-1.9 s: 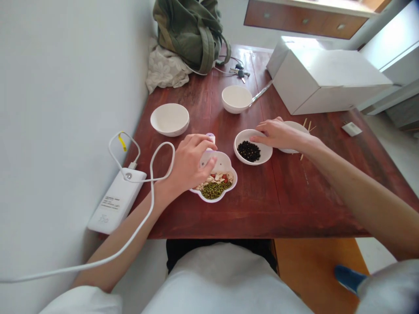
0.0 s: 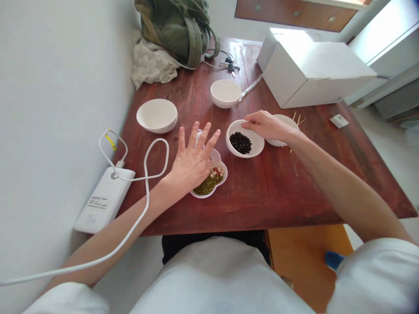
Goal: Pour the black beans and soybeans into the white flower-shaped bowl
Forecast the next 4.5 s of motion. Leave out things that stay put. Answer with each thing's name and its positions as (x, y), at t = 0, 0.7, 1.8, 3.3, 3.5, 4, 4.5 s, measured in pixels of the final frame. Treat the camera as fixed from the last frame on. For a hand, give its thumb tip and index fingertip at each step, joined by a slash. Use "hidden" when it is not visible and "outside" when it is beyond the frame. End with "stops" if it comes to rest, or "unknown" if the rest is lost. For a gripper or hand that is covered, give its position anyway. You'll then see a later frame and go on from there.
white round bowl (black bean bowl): (245, 140) (229, 133) (187, 143) (236, 124) (234, 126) (234, 122) (235, 122)
left hand: (208, 157)/(218, 132) (182, 148)/(185, 131) (151, 142)/(177, 127) (207, 181)/(214, 154) (207, 175)/(213, 156) (220, 178)/(226, 179) (224, 177)/(223, 180)
right hand: (241, 125)/(253, 131) (229, 109)/(222, 114) (198, 147)/(180, 126) (248, 119)/(247, 115) (247, 117)/(246, 116) (245, 116)/(245, 113) (251, 128)/(259, 110)

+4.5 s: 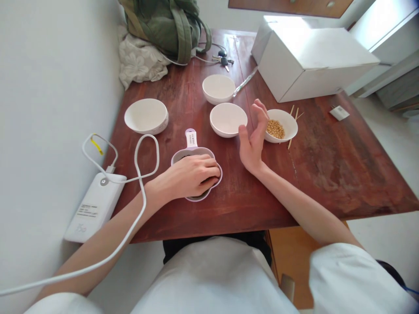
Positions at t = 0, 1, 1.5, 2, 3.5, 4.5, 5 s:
white round bowl (soybean bowl): (280, 126) (280, 126) (280, 126) (280, 126) (280, 127) (235, 162) (234, 163)
left hand: (219, 179)/(218, 181) (211, 169)/(210, 171) (217, 182)/(218, 184) (214, 177)/(211, 183) (211, 180)/(207, 187) (206, 183)/(203, 188) (203, 181)/(201, 185)
right hand: (244, 127)/(252, 107) (224, 161)/(215, 162) (224, 160)/(219, 161) (218, 172)/(216, 175) (290, 124)/(285, 122) (237, 141)/(224, 141) (235, 143)/(221, 140)

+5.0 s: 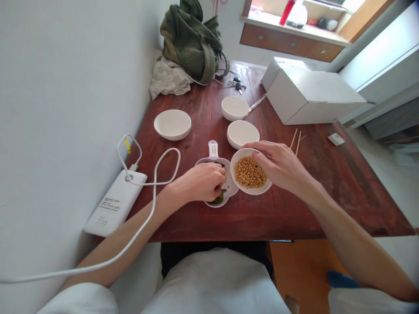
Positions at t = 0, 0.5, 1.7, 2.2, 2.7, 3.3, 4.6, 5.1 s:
white round bowl (soybean bowl): (252, 171) (250, 171) (248, 172) (247, 172) (246, 171) (243, 171) stops
right hand: (255, 153)/(241, 150) (252, 153)/(239, 149) (250, 156)/(236, 150) (247, 157)/(235, 151) (247, 157)/(235, 151) (246, 161)/(233, 152) (247, 167)/(229, 149) (248, 181)/(227, 171)

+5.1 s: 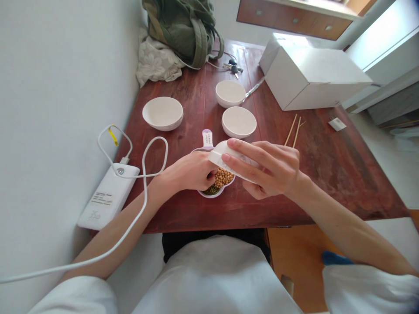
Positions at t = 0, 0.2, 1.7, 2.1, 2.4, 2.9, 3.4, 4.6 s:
white round bowl (black bean bowl): (239, 122) (239, 122) (239, 122) (239, 122) (239, 122) (239, 122) (239, 122) (240, 163)
white round bowl (soybean bowl): (232, 159) (237, 156) (282, 117) (280, 116) (277, 116) (277, 117) (280, 113) (280, 113)
white flower-shaped bowl with handle: (212, 173) (212, 173) (212, 173) (212, 173) (212, 173) (212, 173) (210, 162) (207, 132)
left hand: (213, 171)/(212, 175) (212, 172)/(213, 176) (214, 149)/(216, 155) (229, 181)/(225, 145) (226, 203)/(232, 149) (219, 200)/(227, 151) (213, 184)/(220, 140) (213, 153)/(196, 115)
right hand: (242, 170)/(219, 161) (243, 171)/(229, 161) (292, 119)/(285, 113) (286, 118)/(294, 117) (286, 116)/(288, 112) (289, 115)/(295, 112) (244, 138)/(245, 132) (237, 177)/(253, 183)

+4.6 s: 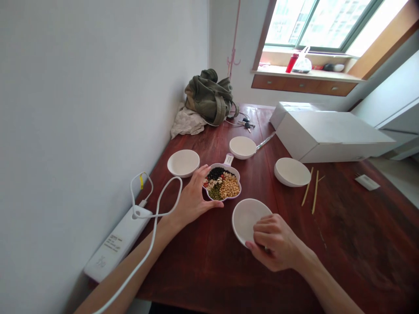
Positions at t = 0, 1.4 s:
white round bowl (black bean bowl): (252, 222) (241, 240)
white flower-shaped bowl with handle: (221, 182) (232, 186)
left hand: (225, 206)/(212, 168) (233, 209)/(220, 175)
right hand: (249, 240)/(267, 253) (301, 187)/(307, 182)

